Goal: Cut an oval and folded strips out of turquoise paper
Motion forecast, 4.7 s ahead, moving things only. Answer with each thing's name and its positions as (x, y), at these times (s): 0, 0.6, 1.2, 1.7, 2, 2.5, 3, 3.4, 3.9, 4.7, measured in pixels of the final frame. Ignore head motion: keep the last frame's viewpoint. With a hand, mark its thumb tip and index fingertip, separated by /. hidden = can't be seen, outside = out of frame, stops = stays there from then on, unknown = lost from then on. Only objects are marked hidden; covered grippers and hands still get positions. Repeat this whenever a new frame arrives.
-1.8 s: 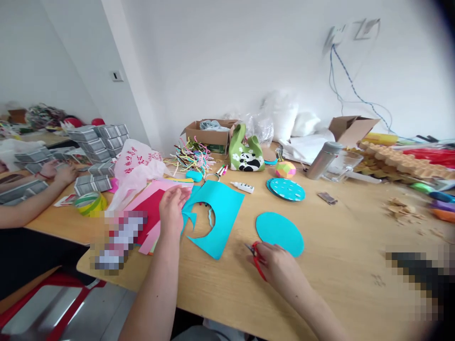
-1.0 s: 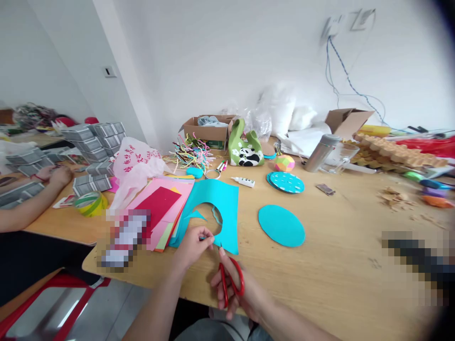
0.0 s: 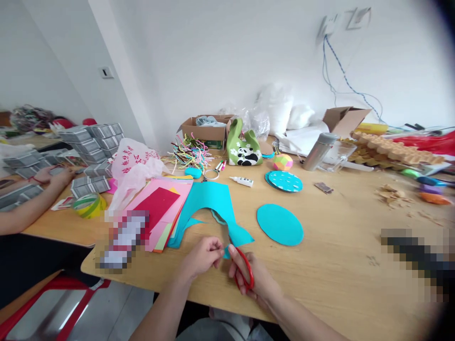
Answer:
red-handled scissors: (241, 266) (236, 298) (220, 276) (182, 233) (181, 229) (239, 243) (404, 289) (376, 289) (277, 283) (268, 278)
pointed turquoise paper scrap: (191, 223) (196, 223) (175, 205) (163, 208) (162, 209) (212, 228) (350, 283) stops
left hand: (226, 251)/(221, 254) (191, 229)/(196, 228) (176, 211)/(175, 212) (168, 214)/(164, 214) (166, 215)/(162, 215) (215, 235)/(205, 213) (268, 269)/(258, 243) (251, 275)/(248, 261) (204, 254)/(208, 245) (214, 226)/(216, 216)
right hand: (228, 243)/(229, 277) (223, 269)/(229, 321) (214, 245)/(215, 289) (183, 213)/(181, 247) (174, 213)/(183, 237) (211, 239)/(218, 240) (350, 277)/(367, 287) (350, 276)/(352, 287) (275, 271)/(273, 273) (225, 206)/(232, 199)

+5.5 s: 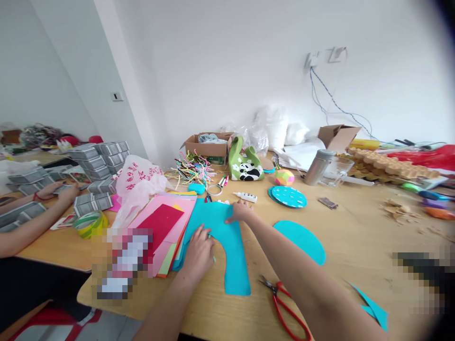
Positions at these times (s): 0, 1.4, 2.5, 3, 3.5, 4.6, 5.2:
turquoise paper sheet with cutout: (219, 222) (217, 222) (233, 185) (242, 200) (215, 233) (218, 228) (211, 220)
small turquoise case: (196, 189) (196, 189) (196, 189) (196, 189) (196, 189) (232, 183) (230, 183)
left hand: (210, 245)/(216, 247) (203, 240)/(207, 245) (199, 241)/(203, 239) (191, 219)/(202, 222) (196, 231)/(200, 224) (200, 231)/(201, 231) (192, 224)/(195, 221)
right hand: (227, 225)/(232, 208) (225, 214)/(228, 210) (243, 174)/(245, 172) (250, 191)/(251, 189) (214, 188)/(215, 194) (235, 190)/(236, 182) (219, 196)/(217, 195)

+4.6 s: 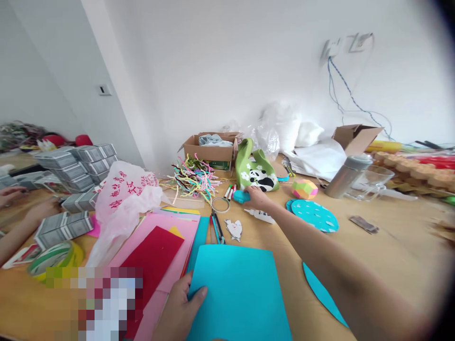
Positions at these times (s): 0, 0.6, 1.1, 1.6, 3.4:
turquoise paper sheet with cutout: (238, 289) (229, 276) (205, 178) (198, 187) (207, 186)
smartphone: (114, 308) (114, 308) (114, 308) (114, 308) outside
left hand: (208, 283)/(208, 273) (196, 274)/(199, 261) (175, 268)/(156, 251) (180, 285)/(159, 256) outside
right hand: (246, 204)/(245, 194) (231, 225)/(227, 219) (214, 175)/(216, 177) (206, 203)/(206, 202) unknown

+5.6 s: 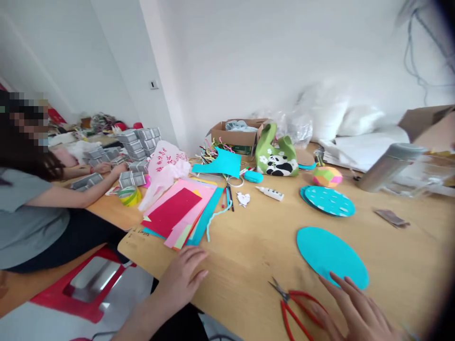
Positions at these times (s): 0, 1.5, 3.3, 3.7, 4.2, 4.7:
red-handled scissors: (299, 309) (369, 262) (376, 266) stops
plain turquoise paper oval: (331, 258) (318, 253) (272, 260) stops
light blue pipe cleaner: (215, 213) (215, 213) (215, 213) (215, 213) (193, 199) (250, 226)
left hand: (204, 267)/(210, 254) (318, 297)/(323, 279) (226, 220)/(227, 216) (217, 207)/(219, 210) (200, 191)/(201, 192) (238, 238)/(239, 247)
right hand: (311, 303)/(311, 275) (395, 275)/(384, 272) (295, 287)/(291, 274) (303, 291)/(296, 261) (305, 251)/(300, 238) (264, 204)/(262, 216)

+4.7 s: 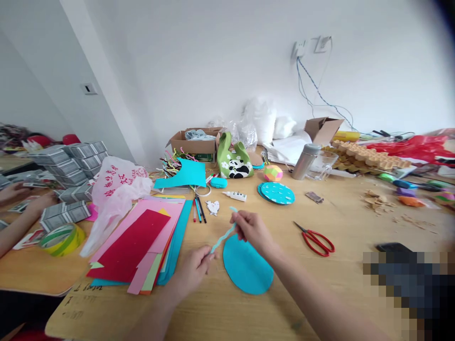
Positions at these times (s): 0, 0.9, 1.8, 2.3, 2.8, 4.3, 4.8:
turquoise paper sheet with cutout: (188, 174) (188, 174) (188, 174) (186, 173) (184, 208) (185, 229) (169, 244)
plain turquoise paper oval: (247, 264) (247, 264) (247, 264) (247, 264) (247, 264) (247, 264) (246, 226)
light blue pipe cleaner: (224, 237) (201, 210) hidden hidden hidden hidden hidden
left hand: (215, 253)/(218, 262) (198, 225)/(200, 236) (204, 237)/(206, 231) (203, 236)/(206, 229) (173, 217)/(184, 214) (161, 220)/(160, 213) (147, 223)/(151, 214)
right hand: (233, 212)/(233, 224) (211, 187)/(214, 193) (217, 186)/(217, 179) (195, 182)/(195, 180) (185, 235)/(186, 231) (237, 234)/(237, 212) (250, 246)/(251, 220)

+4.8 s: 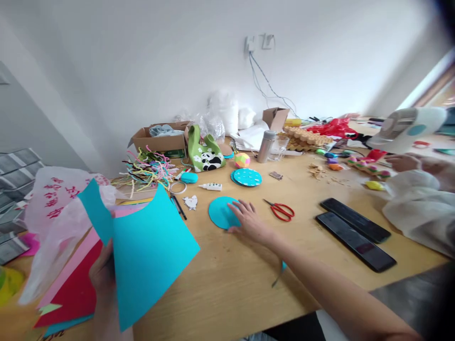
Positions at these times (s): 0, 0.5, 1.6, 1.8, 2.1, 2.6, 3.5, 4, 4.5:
turquoise paper sheet with cutout: (148, 251) (181, 273) (213, 267) (218, 271) (225, 266) (230, 285) (234, 294) (233, 307) (233, 307)
pointed turquoise paper scrap: (283, 268) (282, 248) (288, 234) stops
left hand: (115, 236)/(119, 224) (156, 240)/(155, 220) (199, 241)/(196, 229) (189, 242)/(177, 222) (219, 331)/(218, 293) outside/(216, 333) stops
right hand: (231, 230)/(229, 206) (282, 243)/(281, 243) (246, 281)/(240, 270) (252, 287)/(243, 274) outside/(247, 289) (272, 332)/(258, 313) (275, 288)/(266, 269) (272, 293)/(265, 276) (269, 295)/(265, 278)

